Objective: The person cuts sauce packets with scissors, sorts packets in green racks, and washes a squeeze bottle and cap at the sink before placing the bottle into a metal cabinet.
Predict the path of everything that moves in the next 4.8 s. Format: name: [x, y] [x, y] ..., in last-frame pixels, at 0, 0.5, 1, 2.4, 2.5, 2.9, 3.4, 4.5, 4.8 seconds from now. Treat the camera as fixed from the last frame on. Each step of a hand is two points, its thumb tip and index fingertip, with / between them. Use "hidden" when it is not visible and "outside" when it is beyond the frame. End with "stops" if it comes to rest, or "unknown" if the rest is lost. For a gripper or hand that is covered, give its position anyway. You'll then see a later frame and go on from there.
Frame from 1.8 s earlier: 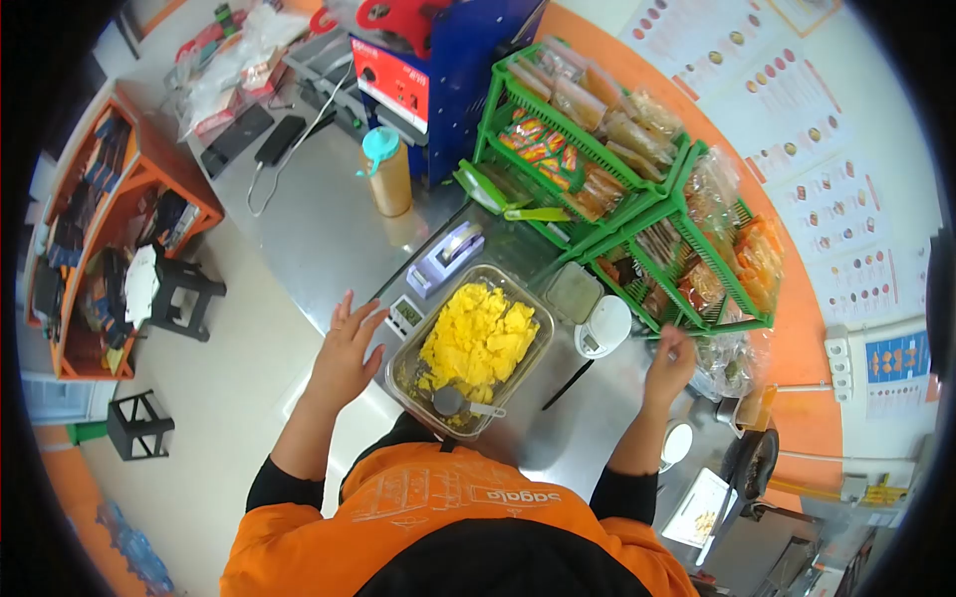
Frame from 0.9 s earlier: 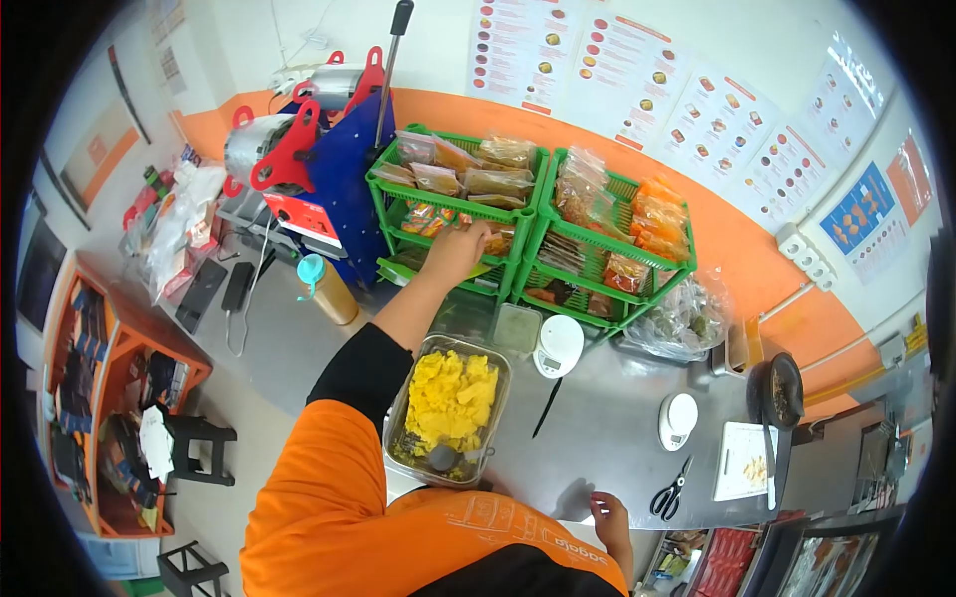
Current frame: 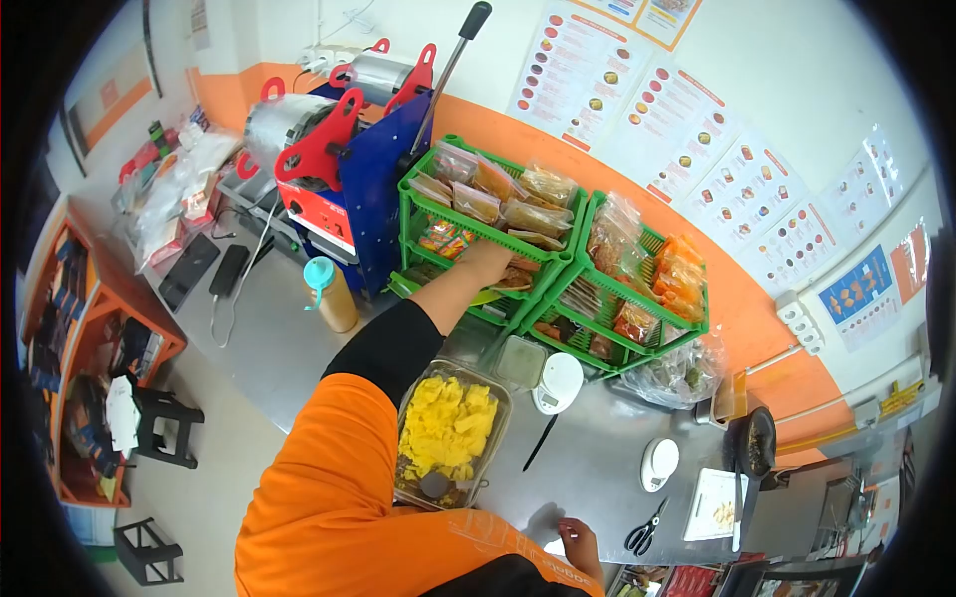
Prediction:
left hand: [506, 272]/[510, 255] [518, 262]/[508, 256] [521, 280]/[521, 274] [525, 255]/[530, 239] [526, 259]/[531, 240] [520, 259]/[526, 244] [525, 287]/[520, 281] [512, 294]/[516, 280] [513, 297]/[531, 279]

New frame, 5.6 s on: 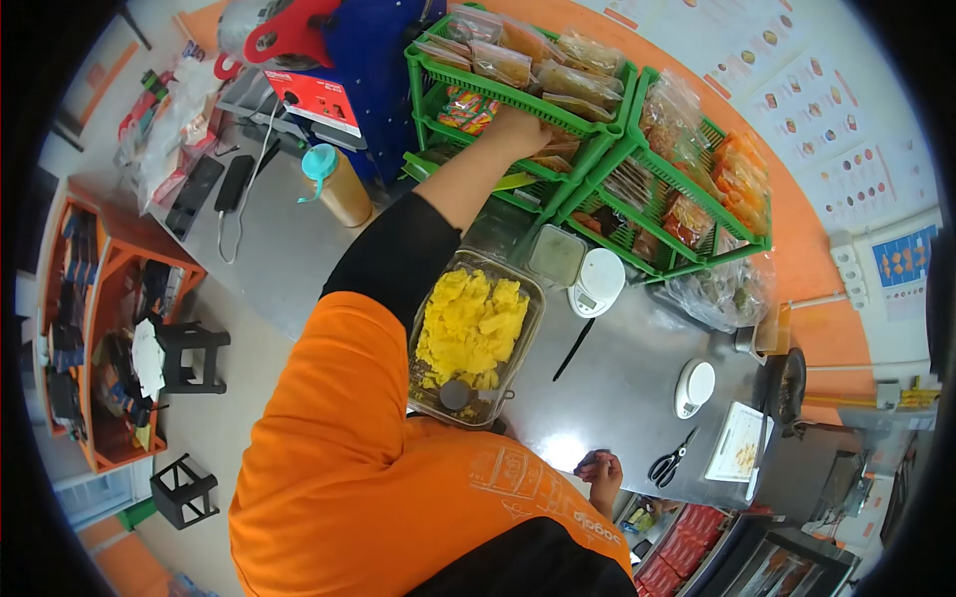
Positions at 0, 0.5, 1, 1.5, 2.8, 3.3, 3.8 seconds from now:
left hand: [553, 135]/[545, 113] [558, 147]/[554, 137] [554, 149]/[538, 123] [561, 169]/[558, 164] [545, 147]/[544, 145] [538, 161]/[536, 125] [556, 182]/[577, 144]

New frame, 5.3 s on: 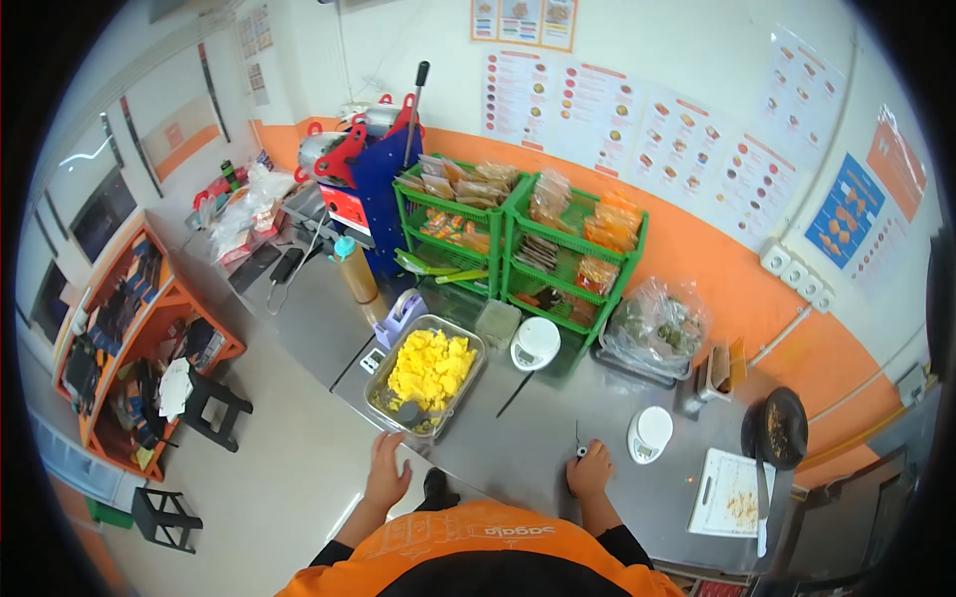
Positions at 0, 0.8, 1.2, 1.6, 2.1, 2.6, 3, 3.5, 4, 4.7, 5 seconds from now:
left hand: [406, 463]/[403, 437] [336, 461]/[326, 438] [340, 468]/[330, 445] [336, 485]/[321, 463] [342, 507]/[322, 490] [349, 518]/[325, 503] [352, 514]/[328, 501] unknown
right hand: [576, 459]/[592, 442] [589, 228]/[590, 222] [572, 203]/[583, 194] [549, 194]/[556, 194] [549, 198]/[556, 174] [538, 202]/[544, 193] [542, 164]/[552, 167] [554, 187]/[555, 183] [532, 158]/[550, 159] [542, 245]/[543, 219] [644, 461]/[641, 456]

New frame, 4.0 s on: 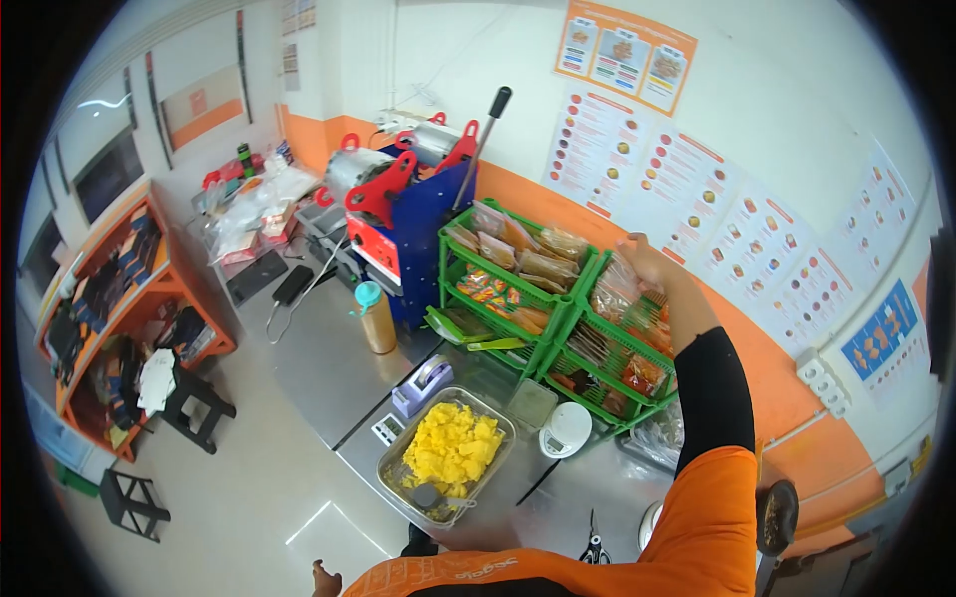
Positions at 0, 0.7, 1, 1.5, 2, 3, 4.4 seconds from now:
left hand: [339, 572]/[316, 558] [332, 589]/[317, 576] [305, 501]/[303, 493] [377, 514]/[377, 508] outside [388, 330]/[376, 304] unknown
right hand: [618, 244]/[631, 243] [649, 400]/[650, 359] [678, 590]/[672, 580] outside outside outside unknown

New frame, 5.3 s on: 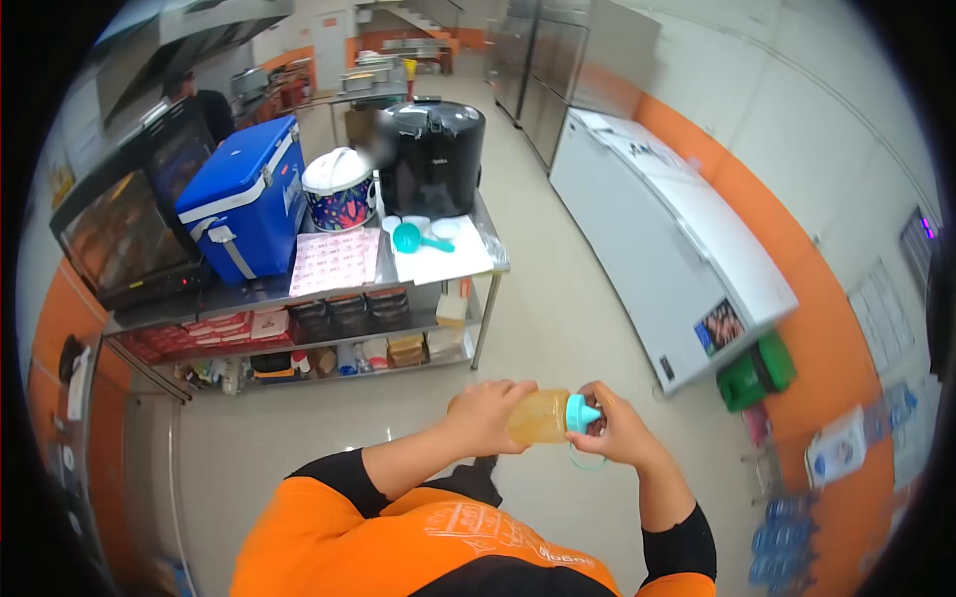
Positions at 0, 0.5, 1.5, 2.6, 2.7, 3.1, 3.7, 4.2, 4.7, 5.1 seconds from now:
translucent squeeze bottle with yellow sauce: [523, 416] [641, 254] [580, 120] [512, 79] [509, 73] [494, 66] [465, 66] [461, 69] [442, 83] [439, 67]
turquoise nozzle cap: [580, 415] [670, 230] [593, 99] [530, 69] [538, 74] [541, 83] hidden hidden [489, 72] [479, 63]
left hand: [523, 438]/[532, 388] [632, 265]/[642, 238] [583, 127]/[578, 113] [514, 82]/[511, 75] [511, 76]/[508, 69] [497, 69]/[492, 62] [468, 68]/[462, 63] [463, 70]/[459, 67] [447, 83]/[442, 85] [442, 67]/[437, 66]
right hand: [569, 436]/[581, 404] [664, 261]/[669, 244] [590, 110]/[593, 108] [531, 79]/[530, 75] [539, 83]/[541, 80] [541, 90]/[545, 88] [515, 106]/[519, 107] [503, 95]/[507, 96] [488, 77]/[492, 76] [478, 76]/[481, 78]

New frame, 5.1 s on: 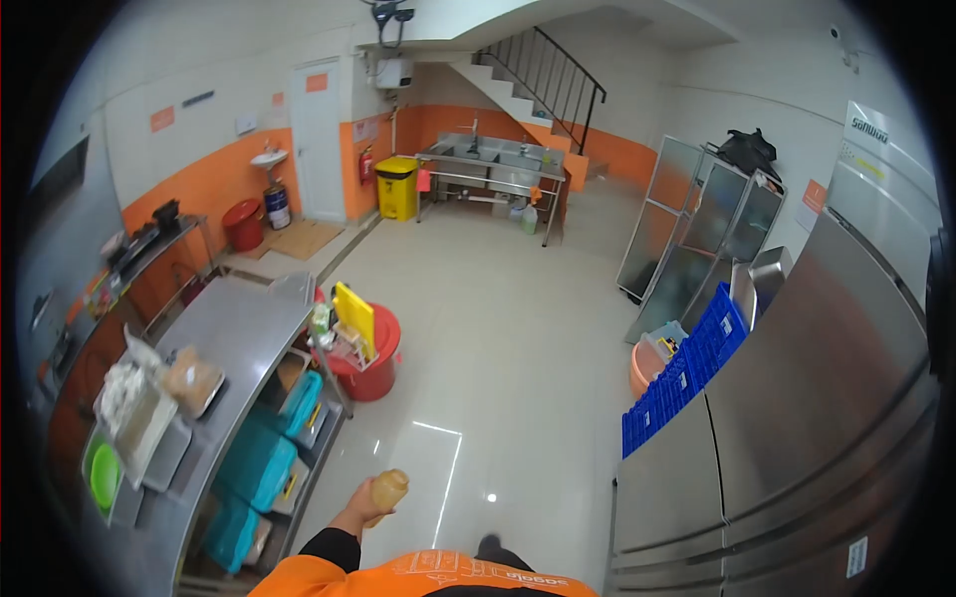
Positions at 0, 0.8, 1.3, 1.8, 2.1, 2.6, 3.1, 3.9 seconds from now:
translucent squeeze bottle with yellow sauce: [387, 493] [443, 301] [462, 242] [447, 241] [450, 217] [482, 169] [490, 146] [513, 162]
turquoise nozzle cap: [605, 515] [586, 299] [597, 325] [581, 244] [560, 218] [556, 188] [554, 166] hidden
left hand: [395, 511]/[379, 479] [429, 369]/[414, 361] [465, 249]/[460, 237] [461, 244]/[448, 244] [457, 218]/[445, 218] [486, 172]/[478, 167] [495, 148]/[487, 145] [516, 161]/[510, 162]
right hand: [557, 583]/[570, 582] [595, 297]/[586, 298] [606, 321]/[597, 325] [585, 241]/[582, 244] [565, 215]/[562, 217] [556, 209]/[556, 216] [550, 167]/[555, 166] [531, 146]/[532, 148]

